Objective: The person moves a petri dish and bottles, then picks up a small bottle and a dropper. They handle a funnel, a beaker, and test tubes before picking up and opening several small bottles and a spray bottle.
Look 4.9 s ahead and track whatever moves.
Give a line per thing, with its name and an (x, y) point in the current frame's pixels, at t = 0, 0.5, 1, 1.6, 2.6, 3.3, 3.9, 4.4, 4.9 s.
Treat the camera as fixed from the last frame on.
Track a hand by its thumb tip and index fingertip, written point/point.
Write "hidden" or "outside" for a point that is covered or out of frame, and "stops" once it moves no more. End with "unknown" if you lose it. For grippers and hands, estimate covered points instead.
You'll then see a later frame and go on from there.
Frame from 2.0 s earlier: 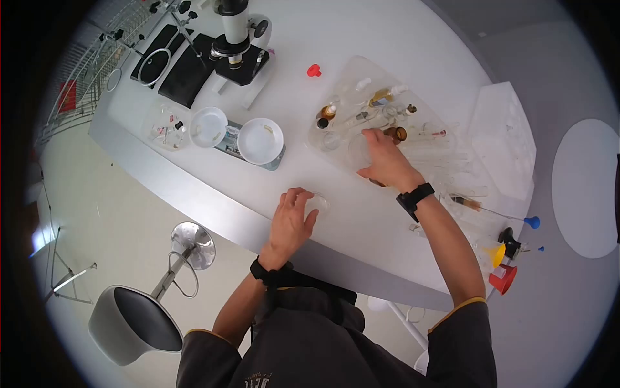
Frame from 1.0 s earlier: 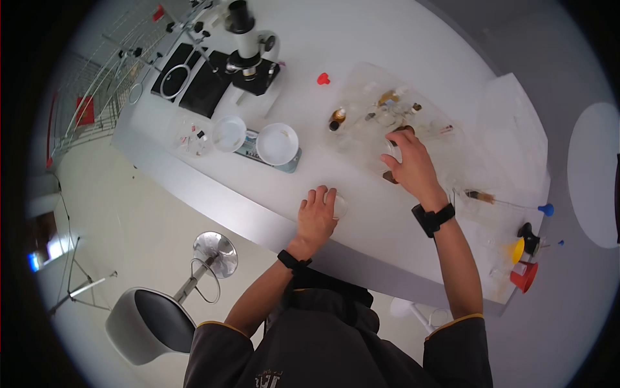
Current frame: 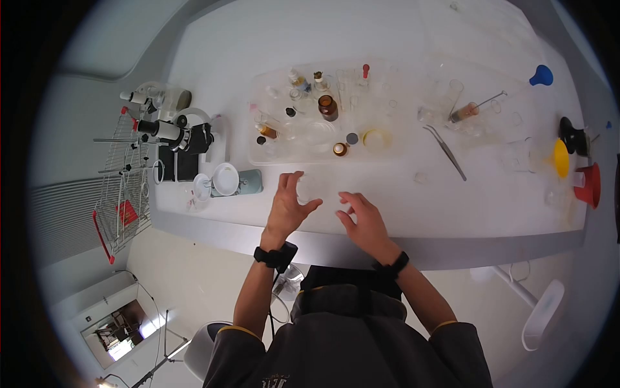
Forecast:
clear petri dish half: (309, 189) (323, 191) hidden hidden (328, 188) (327, 189) (304, 172) (317, 132) (316, 138)
left hand: (317, 203)/(303, 173) (326, 203)/(312, 178) (328, 199)/(312, 179) (325, 201)/(311, 181) (326, 201)/(309, 179) (323, 203)/(304, 182) (305, 185)/(287, 156) (322, 143)/(312, 119) (330, 148)/(317, 117)
right hand: (340, 214)/(342, 196) (333, 199)/(329, 188) (330, 190)/(327, 187) (322, 192)/(322, 187) (330, 191)/(330, 187) (326, 185)/(331, 183) (317, 187)/(318, 185) (383, 221)/(380, 220) (418, 213)/(428, 202)

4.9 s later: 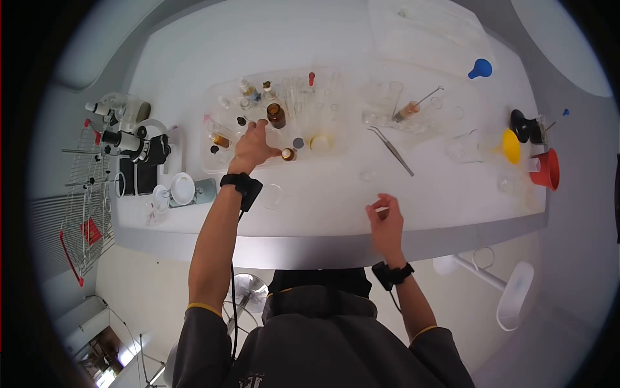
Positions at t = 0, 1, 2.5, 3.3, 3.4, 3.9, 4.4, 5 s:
clear petri dish: (271, 196) (271, 196) (266, 195) (265, 195) (266, 196) (232, 161) (258, 139) (267, 140)
small clear dropper bottle: (368, 176) (303, 141) (269, 129) (288, 139) (287, 140) (294, 137) stops
left hand: (279, 153)/(266, 124) (261, 203)/(247, 189) (279, 211)/(261, 187) (278, 210)/(261, 185) (278, 210)/(262, 186) (252, 172)/(225, 142) (271, 153)/(261, 120) (274, 153)/(258, 120)
right hand: (367, 208)/(375, 197) (307, 151)/(309, 136) (275, 130)/(275, 120) (291, 137)/(294, 132) (291, 138)/(291, 128) (296, 161)/(295, 144) (354, 217)/(357, 204) (368, 212)/(374, 197)

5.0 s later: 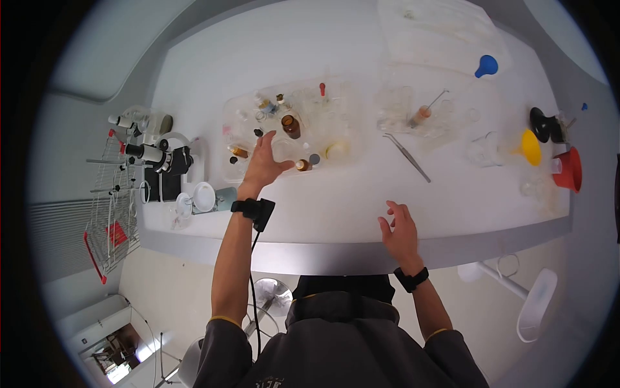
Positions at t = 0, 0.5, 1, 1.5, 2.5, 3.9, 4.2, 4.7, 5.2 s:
small red cap: (223, 130) (223, 130) (223, 130) (223, 130) (223, 130) (223, 130) (223, 130) (223, 130) (200, 149)
left hand: (289, 164)/(273, 132) (299, 222)/(283, 203) (281, 301)/(267, 304) (274, 281)/(263, 277) (208, 270)/(201, 264) (203, 227)/(192, 209) (203, 229)/(193, 210) (185, 241)/(178, 231) (166, 232)/(160, 229)
right hand: (382, 220)/(388, 205) (398, 222)/(403, 209) (392, 221)/(392, 216) (395, 245)/(396, 243) (243, 220)/(237, 202) (239, 218)/(237, 197) (226, 211)/(223, 200) (205, 135)/(203, 128) (223, 133)/(222, 128)

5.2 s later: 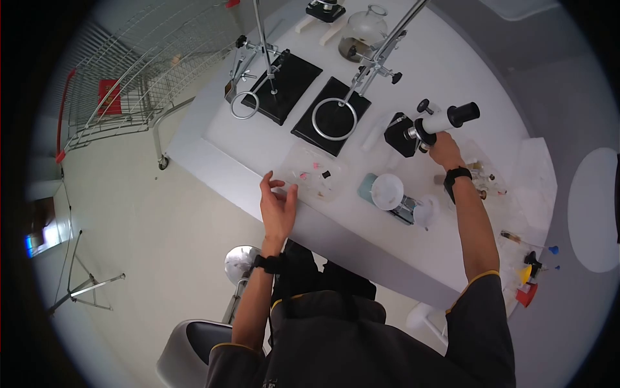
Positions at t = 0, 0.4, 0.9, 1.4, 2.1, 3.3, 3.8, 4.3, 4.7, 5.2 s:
small red cap: (438, 155) (443, 172) (328, 182) (338, 191) stops
small glass beaker: hidden hidden hidden (497, 289) (497, 289) (500, 288) (505, 281) (509, 283) stops
left hand: (294, 189)/(272, 172) (298, 178)/(285, 165) (307, 192)/(292, 174) (343, 218)/(336, 201) (485, 274)/(481, 264) (511, 289)/(514, 283) (511, 280)/(513, 277) (510, 291)/(516, 283) stops
right hand: (433, 144)/(432, 137) (441, 179)/(449, 162) (334, 202)/(333, 189) (397, 255)/(398, 253) (456, 336)/(456, 335) (506, 294)/(514, 291) (508, 290)/(516, 284) (518, 288)/(522, 284) stops

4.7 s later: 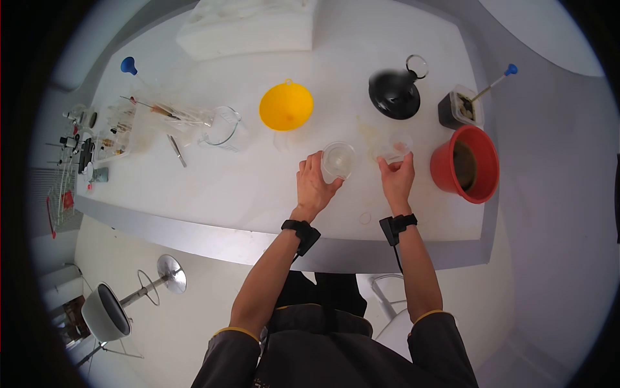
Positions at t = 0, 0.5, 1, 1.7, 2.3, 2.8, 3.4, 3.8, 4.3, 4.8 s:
small glass beaker: (338, 161) (320, 165) (294, 176) (260, 178) (259, 175) (254, 172) (266, 166) stops
clear plastic measuring cup: (395, 147) (392, 146) (358, 140) (354, 147) (354, 147) (354, 147) (354, 147) (354, 147) (354, 147) hidden
large glass beaker with handle: (222, 127) (222, 127) (222, 127) (222, 127) (222, 127) (222, 127) (223, 130) (233, 135) stops
left hand: (338, 180)/(323, 152) (329, 181)/(309, 155) (307, 190)/(285, 166) (273, 190)/(251, 169) (253, 214)/(224, 192) (268, 185)/(241, 161) (211, 156)/(195, 140) (223, 168)/(218, 159) (164, 143)/(159, 140) (161, 125)/(151, 116)
right hand: (377, 162)/(397, 148) (380, 160)/(403, 144) (346, 154)/(367, 137) (357, 180)/(380, 169) (279, 161)/(291, 145) (303, 164)/(312, 150) (289, 207)/(292, 199) (283, 214)/(285, 207) (233, 227)/(235, 222) (165, 146)/(170, 130)

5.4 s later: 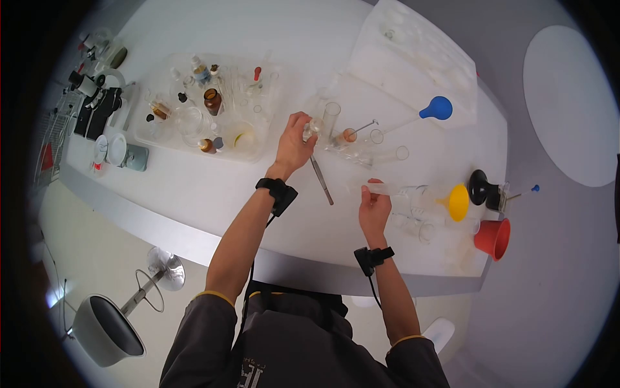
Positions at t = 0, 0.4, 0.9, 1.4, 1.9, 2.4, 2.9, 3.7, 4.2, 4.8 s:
clear test tube rack with tubes: (343, 146) (348, 159) stops
translucent plastic graduated cylinder: (376, 188) (377, 194) (376, 196) (377, 191) (377, 191) (377, 191) (377, 191) (377, 191) (396, 220) (404, 220)
small translucent plastic beaker: hidden (320, 101) (320, 101) (309, 98) (272, 153) (291, 198) (318, 211) (338, 199) (350, 193) (350, 193)
curved metal tweezers: (321, 178) (321, 178) (321, 178) (321, 178) (321, 178) (314, 170) (346, 231) (380, 234) stops
left hand: (314, 137)/(311, 117) (321, 157)/(320, 140) (317, 120)/(303, 95) (320, 106)/(312, 92) (298, 158)/(281, 141) (299, 202)/(291, 187) (317, 219)/(314, 198) (338, 213)/(333, 189) (343, 211)/(338, 188) (319, 166)/(309, 144)
right hand: (364, 188)/(369, 182) (367, 195)/(372, 188) (365, 203)/(383, 199) (363, 242)/(383, 229) (345, 242)/(355, 228) (331, 198)/(332, 190) (351, 259)/(353, 248) (377, 260)/(386, 251) (397, 224)/(410, 217) (385, 233)/(403, 229)

